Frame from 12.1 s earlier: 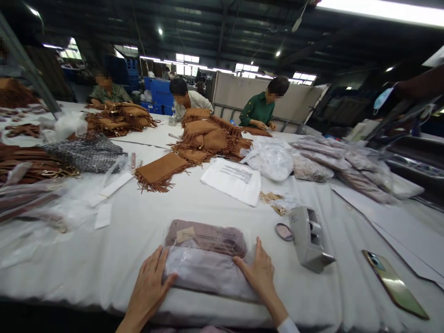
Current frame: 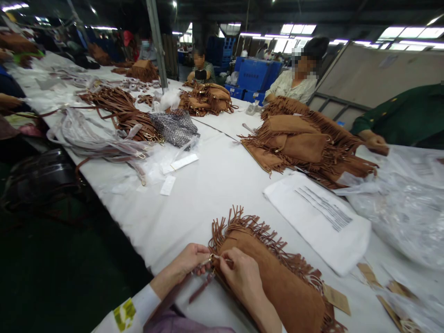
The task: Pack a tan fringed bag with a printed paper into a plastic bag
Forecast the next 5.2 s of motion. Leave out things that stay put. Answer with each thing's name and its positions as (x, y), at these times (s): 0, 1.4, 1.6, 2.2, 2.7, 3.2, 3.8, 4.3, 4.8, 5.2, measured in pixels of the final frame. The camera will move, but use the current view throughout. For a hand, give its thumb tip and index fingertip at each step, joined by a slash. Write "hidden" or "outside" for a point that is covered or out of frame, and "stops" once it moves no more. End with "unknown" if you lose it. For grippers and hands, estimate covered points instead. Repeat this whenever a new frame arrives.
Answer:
brown paper hang tag with string: hidden hidden hidden (219, 246) (214, 254) (216, 251) (216, 252) (214, 255) (214, 260) (184, 235)
left hand: (215, 254)/(213, 260) (216, 252)/(218, 255) (216, 248)/(214, 252) (210, 237)/(211, 237) (210, 237)/(210, 232) (206, 269)/(209, 261) (203, 238)/(202, 242) (212, 248)/(213, 242) (215, 249)/(223, 237) (182, 225)/(183, 222)
right hand: (223, 257)/(222, 262) (216, 246)/(216, 253) (219, 246)/(218, 252) (226, 255)/(226, 240) (218, 249)/(214, 249) (220, 246)/(218, 247) (222, 248)/(219, 246) (218, 249)/(213, 247) (220, 241)/(218, 248) (230, 243)/(228, 243)

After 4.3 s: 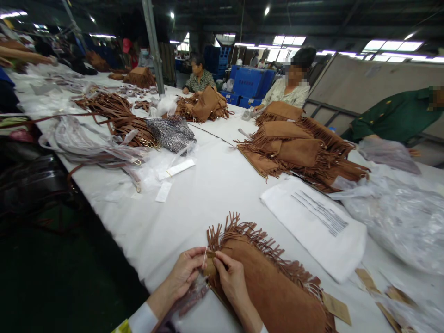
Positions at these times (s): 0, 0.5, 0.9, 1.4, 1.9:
tan fringed bag: (271, 288) (270, 289) (268, 292) (260, 298) (262, 302)
brown paper hang tag with string: (210, 265) (210, 269) (179, 244) (180, 243) (182, 246)
left hand: (208, 257)/(209, 250) (211, 258)/(219, 244) (177, 233)/(178, 229) (194, 267)/(196, 259) (206, 285)/(198, 288)
right hand: (214, 258)/(209, 256) (216, 250)/(214, 257) (227, 251)/(224, 251) outside outside

